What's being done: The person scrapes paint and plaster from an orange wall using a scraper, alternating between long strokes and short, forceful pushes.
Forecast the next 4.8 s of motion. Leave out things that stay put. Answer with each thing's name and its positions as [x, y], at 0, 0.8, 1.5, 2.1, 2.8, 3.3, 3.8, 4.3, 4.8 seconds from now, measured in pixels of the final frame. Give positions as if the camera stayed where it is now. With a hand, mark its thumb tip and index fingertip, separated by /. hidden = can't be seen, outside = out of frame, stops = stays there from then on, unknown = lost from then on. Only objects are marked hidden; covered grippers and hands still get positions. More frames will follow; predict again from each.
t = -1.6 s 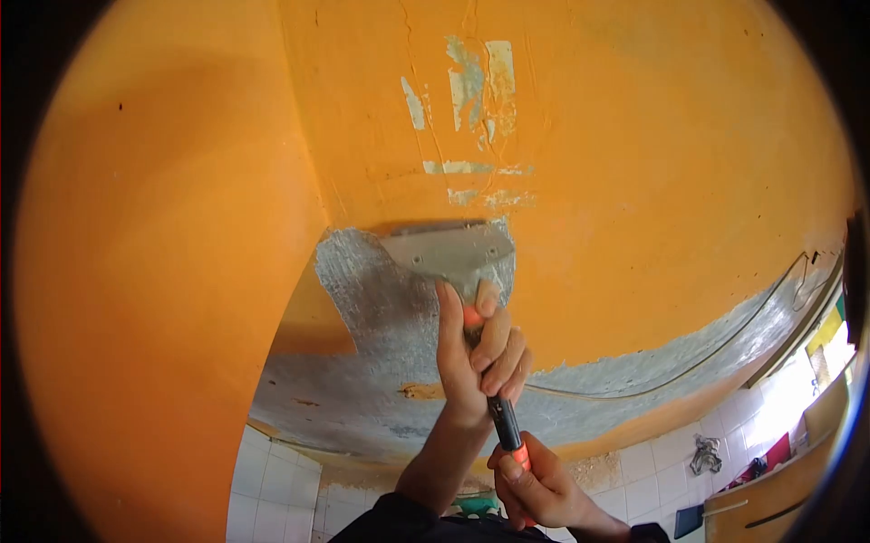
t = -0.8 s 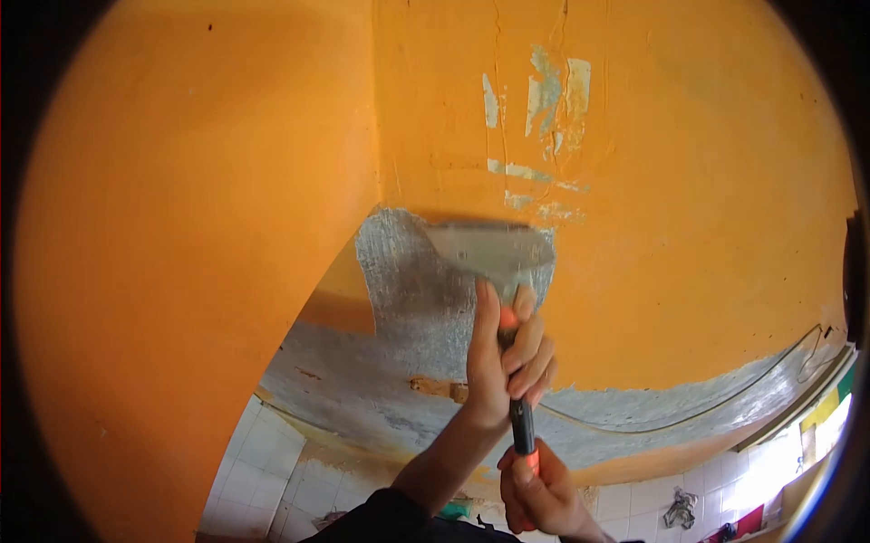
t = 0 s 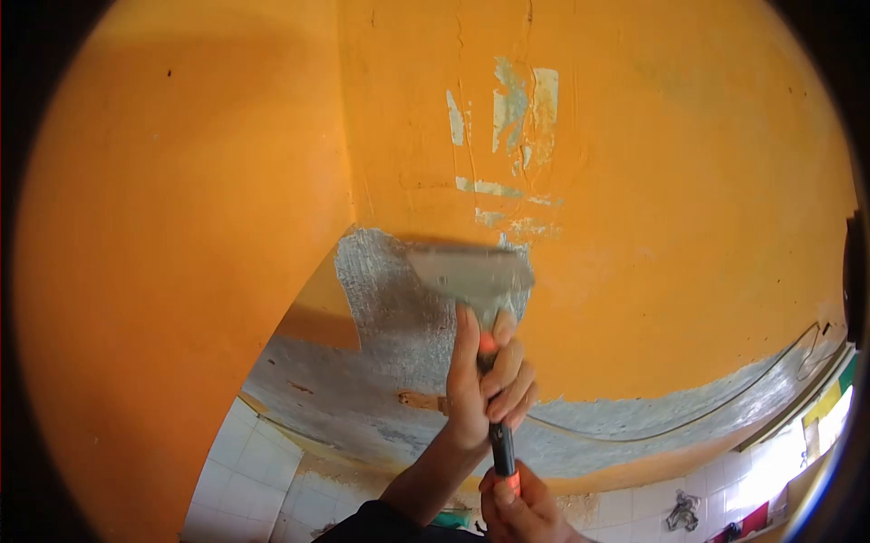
metal scraper with black and orange handle: [487, 343] [483, 343] [487, 348] [495, 343] [488, 338] [495, 323] [494, 324] [499, 320] [501, 329]
left hand: [456, 313]/[505, 343] [453, 310]/[501, 336] [456, 310]/[507, 339] [463, 305]/[513, 333] [454, 305]/[504, 334] [459, 291]/[512, 320] [458, 293]/[512, 319] [462, 290]/[515, 318] [471, 299]/[520, 327]

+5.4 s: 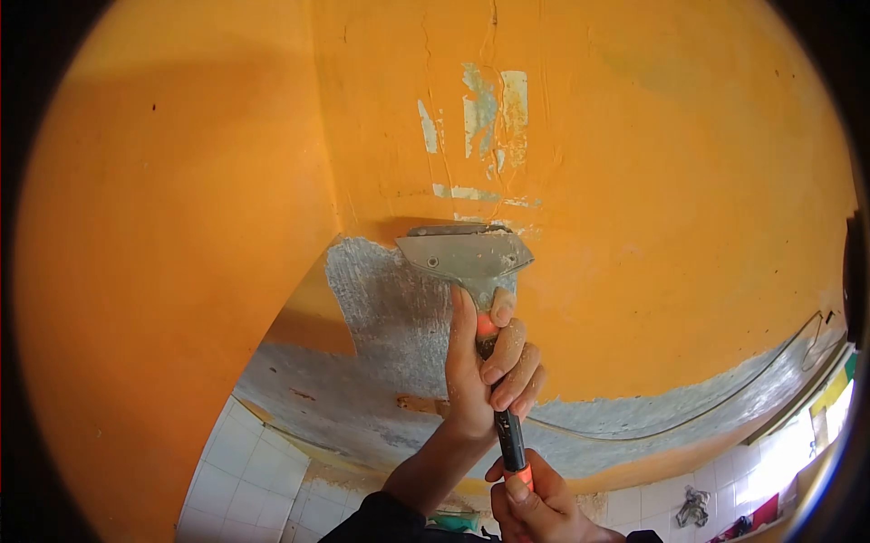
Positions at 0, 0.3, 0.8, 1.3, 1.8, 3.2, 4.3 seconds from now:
metal scraper with black and orange handle: [485, 326] [487, 323] [452, 354] [451, 335] [452, 331] [439, 333] [440, 334]
left hand: [450, 299]/[502, 324] [451, 294]/[508, 316] [411, 338]/[458, 340] [452, 326]/[460, 329] [438, 320]/[462, 341] [424, 314]/[461, 348] [414, 311]/[457, 345]
right hand: [526, 481]/[497, 477] [523, 475]/[498, 467] [494, 488]/[491, 464] [450, 467]/[433, 454] [446, 474]/[447, 463] [425, 483]/[405, 494] [409, 483]/[393, 495]

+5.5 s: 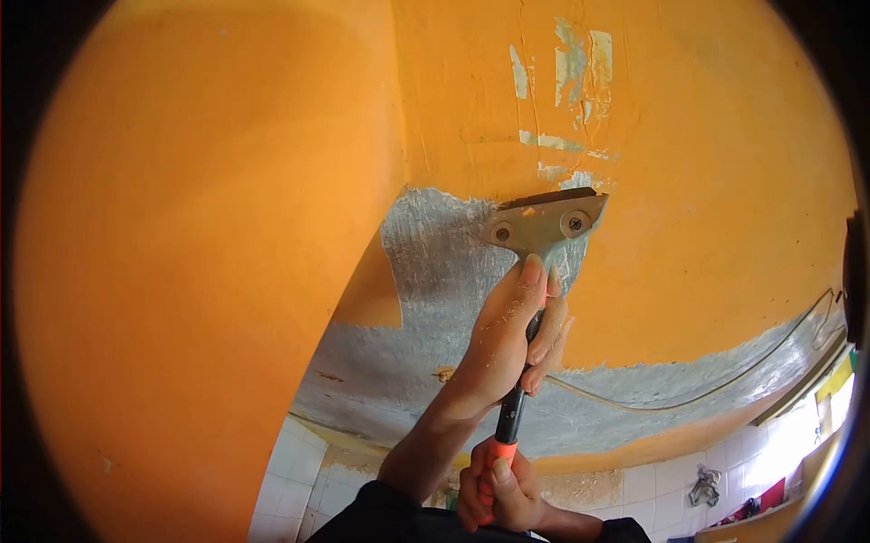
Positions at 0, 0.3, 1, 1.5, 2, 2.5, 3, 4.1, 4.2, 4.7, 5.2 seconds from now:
metal scraper with black and orange handle: [541, 286] [538, 281] [537, 299] [542, 302] [536, 296] [551, 287] [557, 289] [562, 294] [560, 303] [565, 302] [571, 296]
left hand: [525, 264]/[565, 293] [524, 259]/[564, 289] [523, 269]/[561, 298] [532, 276]/[565, 307] [531, 276]/[561, 308] [546, 264]/[575, 298] [549, 267]/[579, 296] [552, 271]/[585, 299] [555, 277]/[585, 302] [561, 274]/[588, 303] [565, 270]/[585, 309]
right hand: [506, 465]/[474, 471] [511, 457]/[478, 464] [518, 456]/[482, 477] [520, 457]/[488, 477] [525, 463]/[486, 477] [532, 460]/[496, 476] [534, 461]/[496, 478] [546, 465]/[501, 483] [539, 466]/[500, 481] [541, 467]/[502, 479] [543, 462]/[506, 474]

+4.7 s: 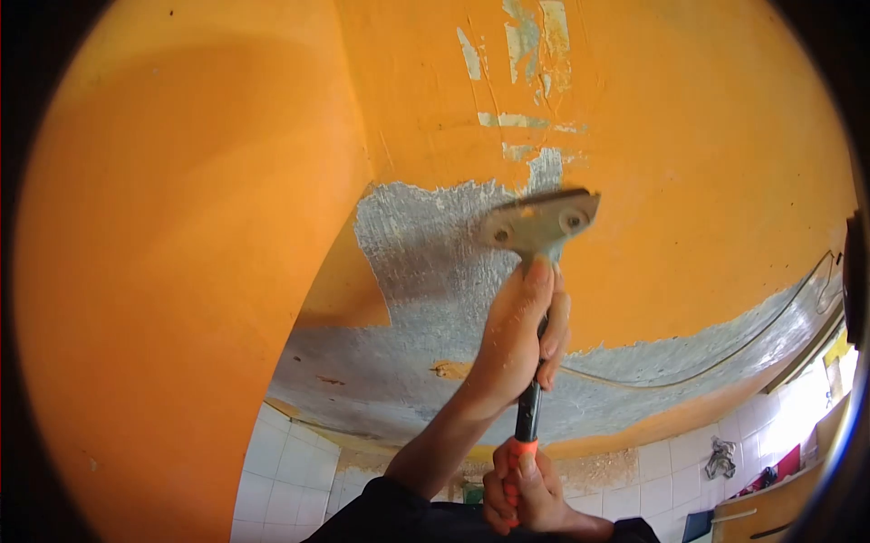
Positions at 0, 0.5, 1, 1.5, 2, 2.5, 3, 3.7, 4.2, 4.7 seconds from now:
metal scraper with black and orange handle: [544, 285] [549, 278] [558, 271] [552, 273] [541, 258] [537, 264] [531, 267] [512, 271] [507, 322] [537, 289]
left hand: [535, 257]/[568, 284] [539, 252]/[565, 291] [556, 251]/[588, 275] [543, 248]/[570, 278] [531, 238]/[563, 265] [522, 244]/[566, 266] [509, 244]/[557, 267] [487, 235]/[535, 265] [469, 297]/[527, 305] [495, 262]/[551, 270]
right hand: [534, 458]/[498, 472] [537, 453]/[502, 466] [549, 446]/[509, 464] [546, 442]/[508, 461] [530, 431]/[504, 453] [518, 439]/[499, 453] [503, 443]/[487, 449] [486, 440]/[481, 450] [539, 448]/[553, 415] [592, 443]/[593, 402]

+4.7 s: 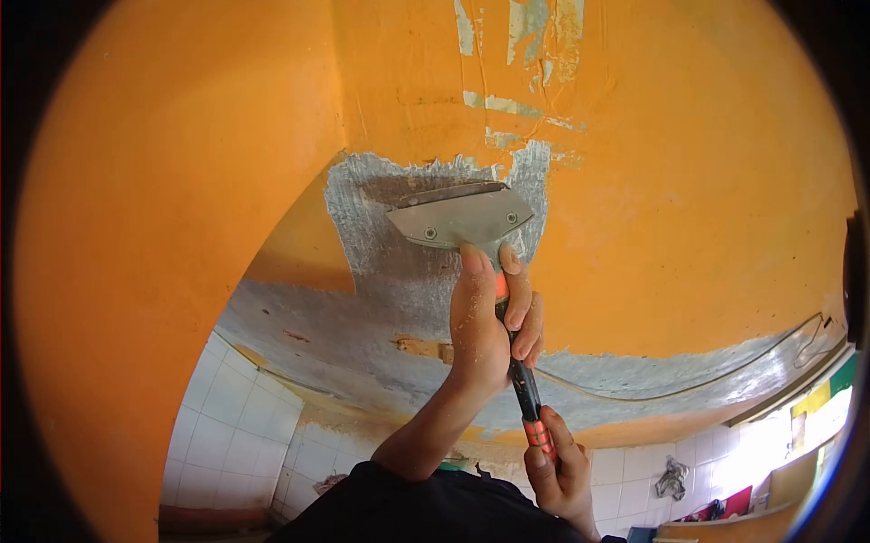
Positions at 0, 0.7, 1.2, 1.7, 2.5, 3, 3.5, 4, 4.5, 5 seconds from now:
metal scraper with black and orange handle: [500, 288] [505, 279] [510, 272] [507, 274] [495, 275] [486, 276] stops
left hand: [455, 254]/[516, 273] [459, 240]/[520, 259] [461, 234]/[525, 256] [462, 235]/[525, 256] [456, 241]/[514, 265] [445, 242]/[500, 264] [443, 240]/[496, 262] [445, 246]/[500, 264] [453, 250]/[507, 270] [450, 243]/[504, 264]
right hand: [533, 453]/[541, 412] [564, 460]/[566, 408] [562, 457]/[568, 408] [555, 465]/[565, 408] [519, 477]/[531, 420] [506, 469]/[520, 417] [511, 472]/[519, 419] [514, 470]/[520, 420] [519, 473]/[525, 419] [521, 466]/[524, 412]

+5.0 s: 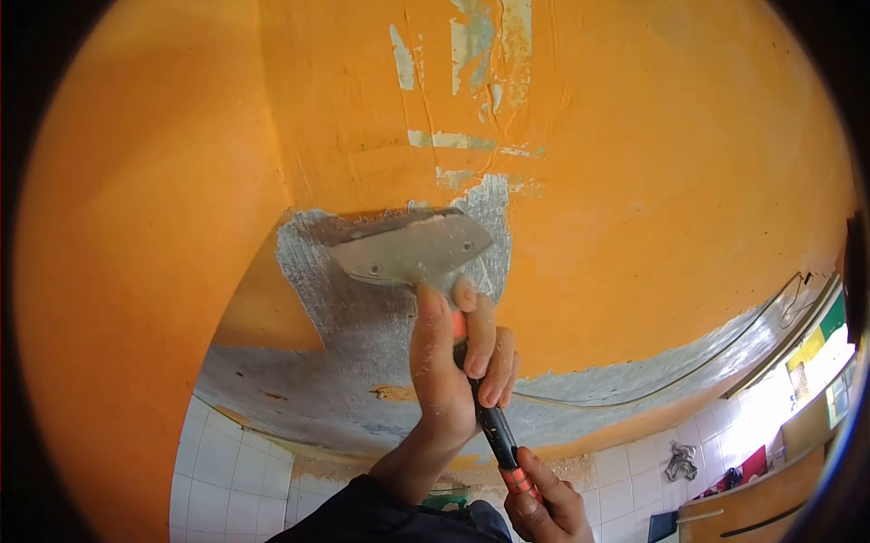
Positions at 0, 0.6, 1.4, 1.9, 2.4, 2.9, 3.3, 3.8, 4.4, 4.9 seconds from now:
metal scraper with black and orange handle: [458, 326] [475, 326] [484, 332] [485, 315] [484, 313] [468, 395] [447, 418] [441, 411] [444, 406] [437, 408]
left hand: [412, 298]/[473, 312] [431, 289]/[492, 305] [446, 301]/[503, 315] [444, 278]/[503, 290] [443, 282]/[506, 297] [455, 375]/[487, 382] [443, 400]/[464, 408] [445, 390]/[455, 407] [448, 383]/[460, 403] [427, 383]/[455, 404]
right hand: [525, 503]/[518, 450] [521, 500]/[523, 448] [517, 494]/[519, 448] [530, 499]/[528, 447] [541, 498]/[536, 443] [477, 500]/[485, 466] [452, 500]/[462, 473] [436, 495]/[449, 470] [438, 506]/[450, 475] [434, 505]/[447, 475]

